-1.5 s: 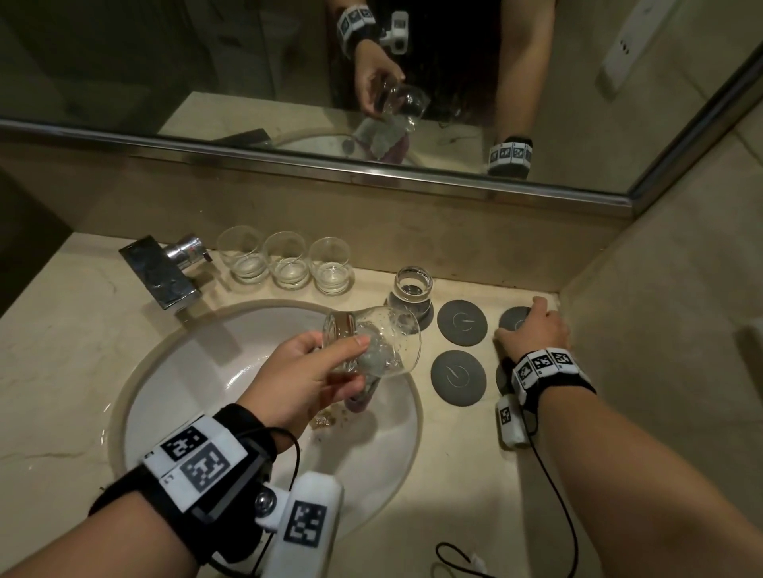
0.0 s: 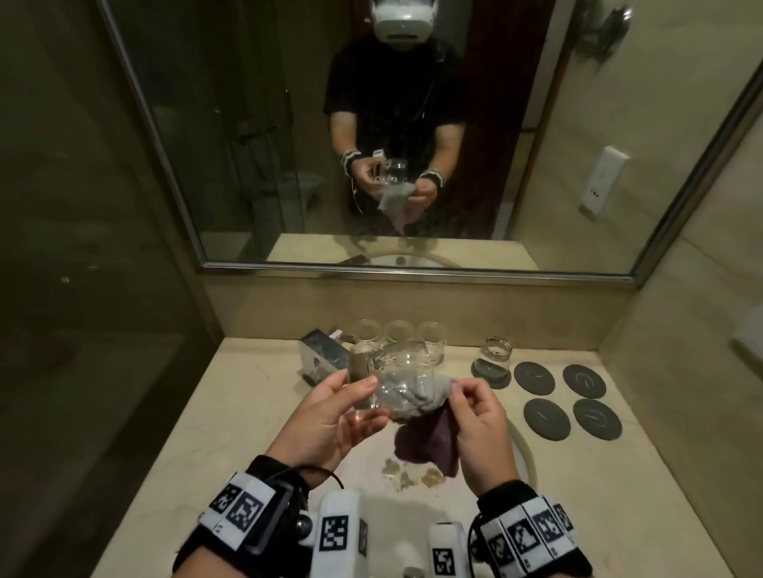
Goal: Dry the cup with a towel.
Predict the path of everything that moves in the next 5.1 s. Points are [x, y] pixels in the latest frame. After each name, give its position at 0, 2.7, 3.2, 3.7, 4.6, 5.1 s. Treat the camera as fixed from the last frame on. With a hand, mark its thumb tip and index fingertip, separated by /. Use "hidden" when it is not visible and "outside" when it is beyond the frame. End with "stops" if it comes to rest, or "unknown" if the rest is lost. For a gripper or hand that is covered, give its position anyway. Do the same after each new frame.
clear glass cup: [391, 378] [389, 349] [452, 378] [471, 369] [451, 377] [426, 362]
grey and purple towel: [423, 417] hidden hidden [502, 415] [486, 414] [464, 415]
left hand: [374, 380]/[384, 370] [369, 337]/[376, 344] [441, 354]/[442, 375] [472, 357]/[453, 360] [435, 360]/[430, 361] [414, 369]/[402, 331]

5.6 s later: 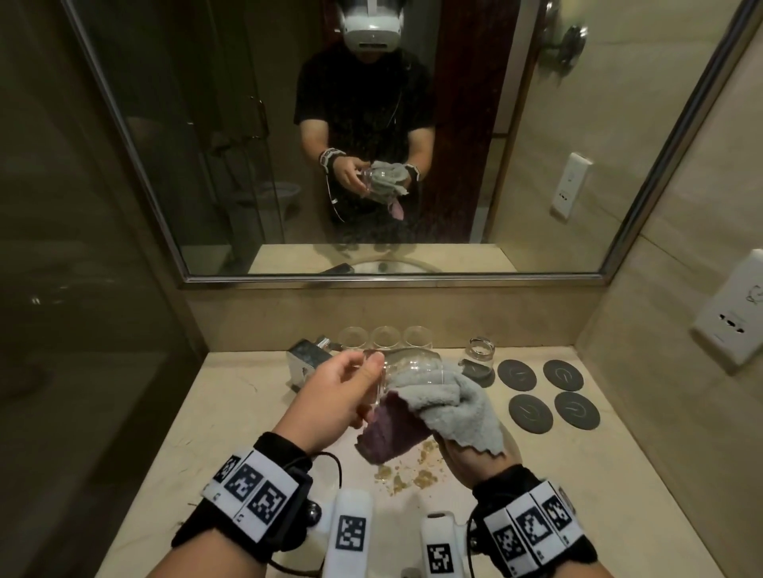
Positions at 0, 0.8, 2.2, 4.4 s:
clear glass cup: [404, 373] [461, 365] [480, 379] [433, 368]
grey and purple towel: [432, 415] [489, 400] [498, 411] [457, 392]
left hand: [381, 357]/[378, 352] [447, 369]/[428, 335] [463, 362]/[435, 358] [413, 338]/[407, 351]
right hand: [455, 392]/[420, 427] [491, 389]/[472, 375] [522, 400]/[498, 394] [460, 355]/[472, 350]

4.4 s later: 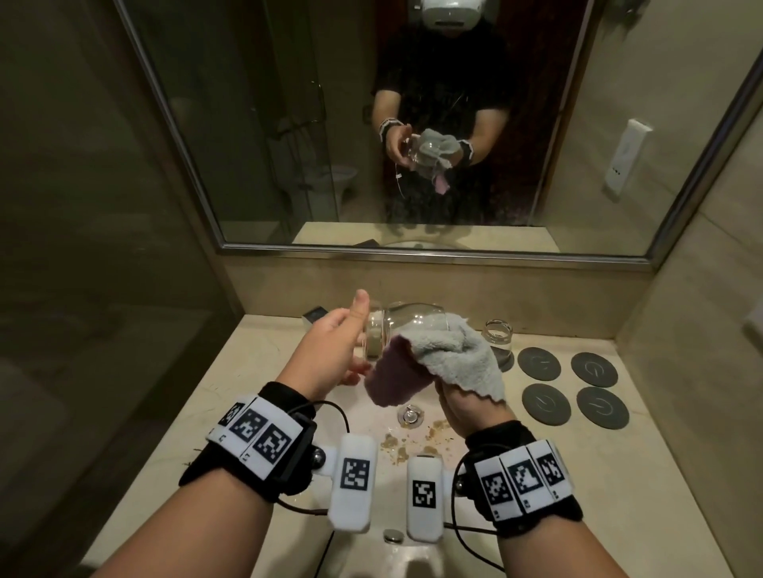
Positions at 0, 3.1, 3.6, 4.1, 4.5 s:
clear glass cup: [405, 331] [420, 336] [405, 328] [429, 355] [431, 352]
grey and purple towel: [434, 360] hidden hidden [468, 377] [466, 370]
left hand: [372, 295]/[381, 313] [411, 352]/[409, 312] [396, 329]/[391, 306] [412, 330]/[410, 323] [413, 324]/[412, 339]

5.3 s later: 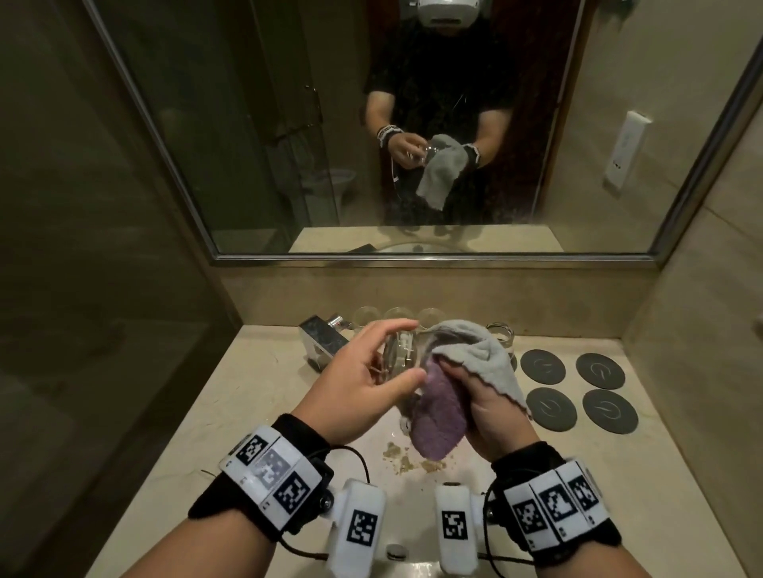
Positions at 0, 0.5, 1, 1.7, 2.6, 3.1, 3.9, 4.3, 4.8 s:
clear glass cup: [416, 355] [421, 361] [420, 353] [412, 362] [405, 369] [413, 369] [414, 376] [415, 365] [420, 362]
grey and purple towel: [460, 381] [466, 378] [461, 385] [454, 391] [448, 397] [453, 397] [455, 397] [455, 391] [464, 386]
left hand: [423, 365]/[418, 324] [410, 340]/[406, 325] [423, 364]/[413, 319] [417, 373]/[405, 326] [407, 378]/[401, 340] [404, 358]/[397, 329] [412, 360]/[405, 344] [419, 380]/[418, 331] [418, 356]/[410, 325]
right hand: [434, 362]/[429, 349] [464, 357]/[447, 357] [446, 357]/[432, 342] [447, 365]/[419, 337] [436, 374]/[411, 348] [439, 365]/[418, 342] [439, 362]/[426, 356] [443, 355]/[417, 353] [458, 368]/[432, 346]

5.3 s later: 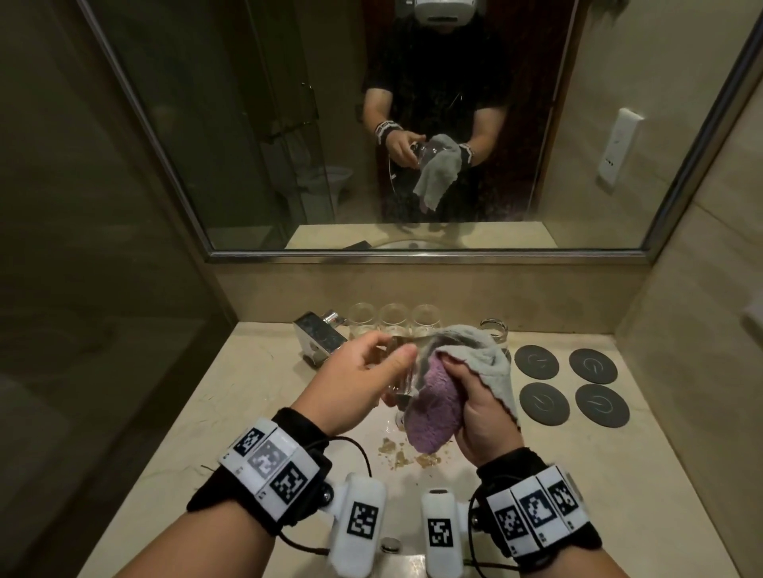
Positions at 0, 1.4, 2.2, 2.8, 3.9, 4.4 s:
clear glass cup: [411, 364] [409, 365] [404, 366] [418, 364] [421, 384] [411, 377]
grey and purple towel: [453, 381] [447, 391] [454, 399] [458, 395] [451, 413] [445, 410]
left hand: [416, 350]/[413, 343] [414, 380]/[413, 329] [421, 390]/[401, 324] [404, 363]/[402, 381] [438, 415]/[437, 346] [434, 391]/[406, 333]
right hand: [445, 363]/[420, 345] [451, 368]/[413, 351] [410, 401]/[406, 364] [416, 383]/[419, 357] [447, 348]/[415, 354] [445, 347]/[417, 355]

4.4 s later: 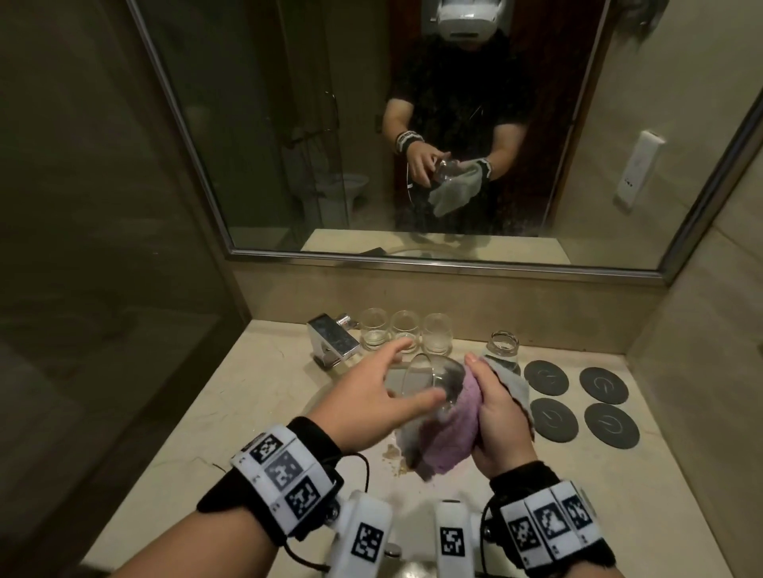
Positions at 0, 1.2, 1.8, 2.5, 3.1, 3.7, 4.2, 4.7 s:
grey and purple towel: [457, 416] [458, 415] [476, 400] [469, 395] [457, 412] [472, 401] [458, 414] [480, 395]
left hand: [450, 395]/[422, 338] [445, 406]/[431, 342] [434, 385]/[423, 356] [422, 373]/[418, 340] [449, 408]/[440, 335] [450, 412]/[443, 352] [451, 404]/[434, 330] [430, 380]/[419, 348]

